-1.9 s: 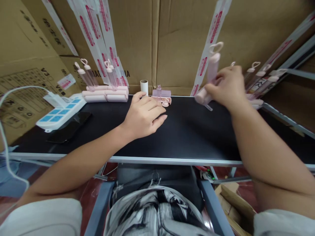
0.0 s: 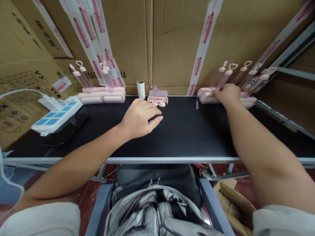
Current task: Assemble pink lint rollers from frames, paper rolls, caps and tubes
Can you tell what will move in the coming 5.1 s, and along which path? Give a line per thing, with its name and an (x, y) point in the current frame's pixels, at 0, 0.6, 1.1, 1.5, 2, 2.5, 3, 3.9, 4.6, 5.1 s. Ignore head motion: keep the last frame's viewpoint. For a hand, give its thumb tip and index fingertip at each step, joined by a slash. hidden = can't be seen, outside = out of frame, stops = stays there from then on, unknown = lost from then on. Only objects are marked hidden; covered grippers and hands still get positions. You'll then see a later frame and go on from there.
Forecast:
translucent pink handle tube: (156, 90) (156, 90) (154, 89) (150, 92) (152, 98) (153, 109) (154, 112) (154, 112) (152, 117) (151, 119)
pink heart-loop cap: hidden hidden hidden (164, 98) (170, 104) (168, 107) (165, 111) (165, 111) (165, 118) (165, 118)
left hand: (161, 116)/(159, 117) (146, 106)/(146, 107) (158, 95)/(153, 88) (149, 83)/(143, 88) (147, 91)/(142, 93) (155, 114)/(152, 114) (156, 116)/(152, 118) (157, 116)/(152, 117) (156, 121)/(154, 117) (155, 124)/(153, 119)
right hand: (216, 91)/(219, 92) (207, 81)/(206, 79) (161, 101)/(163, 101) (162, 95)/(172, 99) (164, 106)/(173, 109) (163, 110)/(163, 108) (166, 113)/(160, 113) (161, 112)/(160, 113) (161, 115)/(167, 119) (172, 106)/(164, 101)

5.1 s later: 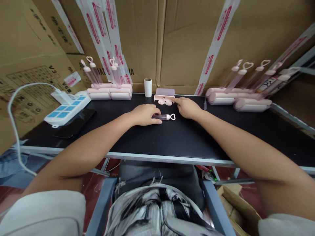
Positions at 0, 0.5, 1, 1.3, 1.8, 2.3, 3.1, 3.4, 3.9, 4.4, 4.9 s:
white paper roll: (148, 87) (148, 87) (148, 87) (149, 88) (149, 85) (157, 90) (164, 92) (166, 95) (152, 90) (155, 94) (159, 100)
round pink end cap: (169, 103) (169, 103) (169, 103) (171, 105) (179, 105) (180, 97) (181, 94) (173, 107) hidden hidden hidden
round pink end cap: (161, 102) (161, 102) (161, 102) (161, 102) (161, 102) (161, 102) (161, 102) (161, 102) (161, 102) (173, 110) (178, 104)
left hand: (161, 122)/(159, 117) (155, 108)/(153, 107) (150, 107)/(152, 105) (146, 91)/(150, 79) (147, 87)/(145, 85) (153, 87)/(148, 90) (162, 90)/(155, 92) (164, 87)/(159, 91) (161, 96)/(154, 88) (158, 106)/(156, 95) (158, 108)/(160, 97)
right hand: (178, 105)/(171, 99) (177, 105)/(173, 100) (176, 105)/(172, 102) (173, 109)/(171, 108) (175, 112)/(173, 109) (178, 91)/(186, 99) (174, 97)/(180, 92) (166, 114)/(166, 90) (175, 98)/(163, 100) (171, 111)/(169, 108) (170, 100)/(179, 100)

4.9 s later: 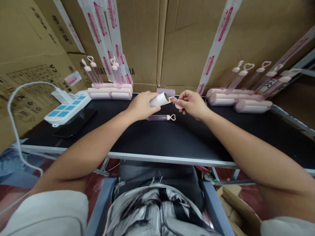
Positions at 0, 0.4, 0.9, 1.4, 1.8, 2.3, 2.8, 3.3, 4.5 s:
pink roller frame: (172, 99) (172, 99) (172, 99) (172, 99) (168, 104) (172, 93) hidden hidden hidden
white paper roll: (159, 100) (165, 108) (166, 103) (153, 97) (152, 96) (148, 90) (158, 96) (166, 105) (161, 100)
round pink end cap: (179, 104) (178, 100) (175, 97) (156, 86) (155, 85) (147, 76) (159, 82) (169, 90) hidden
left hand: (159, 109)/(160, 97) (165, 116)/(167, 103) (166, 112)/(168, 96) (157, 102)/(157, 82) (156, 99)/(155, 82) (150, 85)/(149, 77) (163, 92)/(160, 83) (174, 103)/(169, 88) (164, 111)/(169, 86)
right hand: (171, 101)/(179, 100) (178, 97)/(179, 94) (172, 110)/(176, 83) (178, 104)/(172, 95) (176, 106)/(173, 101) (187, 92)/(183, 90) (180, 100)/(175, 97) (177, 97)/(176, 98) (170, 100)/(168, 100)

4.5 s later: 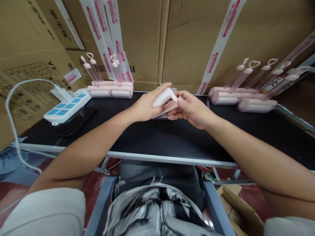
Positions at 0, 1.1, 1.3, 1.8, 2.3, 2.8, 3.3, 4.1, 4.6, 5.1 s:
pink roller frame: (167, 111) (168, 115) (168, 115) (165, 118) (165, 121) (164, 122) (162, 124) (160, 127) (160, 126) (162, 130)
white paper roll: (162, 98) (162, 104) (161, 103) (162, 108) (162, 113) (162, 116) (161, 117) (160, 120) (160, 117) (161, 121)
left hand: (165, 110)/(170, 84) (169, 106)/(168, 88) (167, 107)/(168, 87) (165, 118)/(172, 95) (162, 123)/(175, 103) (159, 125)/(175, 109) (157, 125)/(173, 112) (156, 129)/(169, 116) (158, 126)/(171, 110) (158, 130)/(173, 111)
right hand: (172, 98)/(170, 98) (173, 93)/(170, 103) (172, 93)/(168, 104) (166, 111)/(176, 106) (174, 118)/(167, 110) (174, 121)/(169, 116) (172, 122)/(167, 119) (173, 120)/(168, 119) (171, 120)/(165, 115) (173, 123)/(164, 115)

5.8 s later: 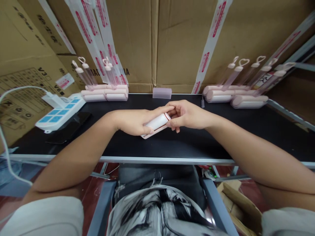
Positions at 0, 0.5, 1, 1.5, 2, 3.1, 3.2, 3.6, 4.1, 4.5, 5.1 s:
translucent pink handle tube: hidden (159, 119) (165, 104) (161, 106) (161, 110) (162, 115) (162, 115) (166, 119) (173, 111) (175, 106) (173, 107)
pink heart-loop cap: hidden hidden hidden hidden hidden hidden hidden (186, 134) (192, 125) hidden hidden
pink roller frame: (157, 130) (154, 105) (141, 91) (147, 97) (148, 99) (152, 106) (153, 106) (158, 112) (164, 103) stops
white paper roll: (156, 124) (147, 101) (131, 89) (138, 94) (138, 96) (145, 102) (145, 102) (152, 108) (157, 98) stops
translucent purple roller cover: (162, 93) (162, 93) (162, 93) (162, 93) (162, 93) (162, 93) (162, 93) (162, 93) (152, 89) (146, 87) (150, 95)
left hand: (151, 134)/(171, 109) (153, 102)/(151, 85) (138, 91)/(143, 77) (150, 96)/(148, 79) (149, 97)/(149, 82) (158, 106)/(153, 90) (158, 105)/(154, 91) (163, 109)/(160, 95) (167, 94)/(163, 92) (148, 93)/(142, 89) (151, 106)/(148, 94)
right hand: (165, 129)/(164, 117) (158, 117)/(158, 113) (167, 110)/(165, 104) (164, 112)/(160, 106) (163, 112)/(158, 111) (158, 114)/(164, 122) (158, 114)/(165, 123) (157, 122)/(161, 121) (166, 111)/(169, 113) (171, 107)/(171, 110) (169, 109)/(168, 111)

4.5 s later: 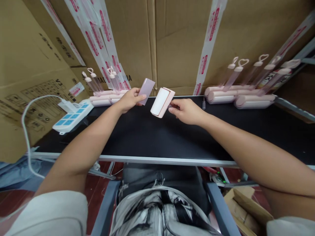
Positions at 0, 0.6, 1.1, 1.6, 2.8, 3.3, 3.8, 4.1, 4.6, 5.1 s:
translucent pink handle tube: (174, 109) (171, 110) (171, 110) (169, 113) (179, 95) (235, 88) (237, 89) (236, 89) (233, 89) (233, 89)
pink heart-loop cap: hidden hidden hidden hidden (191, 80) (244, 68) (252, 69) (250, 70) (245, 73) (245, 73)
pink roller frame: (166, 104) (164, 106) (164, 107) (163, 110) (171, 108) (228, 101) (229, 101) (221, 101) stops
white paper roll: (159, 102) (157, 104) (158, 105) (157, 108) (167, 113) (226, 107) (227, 106) (221, 107) stops
translucent purple roller cover: (146, 92) (148, 99) (151, 103) (156, 107) (167, 115) (226, 110) (227, 108) (221, 109) stops
pink lint roller with heart handle: (118, 95) (118, 95) (118, 95) (118, 95) (118, 95) (118, 95) (118, 95) (118, 96) (129, 98) (152, 98)
left hand: (148, 97)/(144, 93) (150, 109)/(148, 98) (152, 112)/(150, 100) (157, 118)/(157, 105) (163, 104)/(166, 115) (162, 121)/(162, 118) (156, 120)/(157, 117) (124, 94)/(123, 90) (131, 97)/(128, 97) (156, 91)/(150, 95)
right hand: (170, 110)/(171, 113) (168, 112)/(167, 113) (168, 113)/(166, 114) (166, 115)/(166, 117) (180, 86)/(184, 78) (236, 74)/(244, 63) (236, 80)/(257, 56) (220, 73)/(224, 57) (173, 107)/(171, 103) (163, 108)/(165, 101)

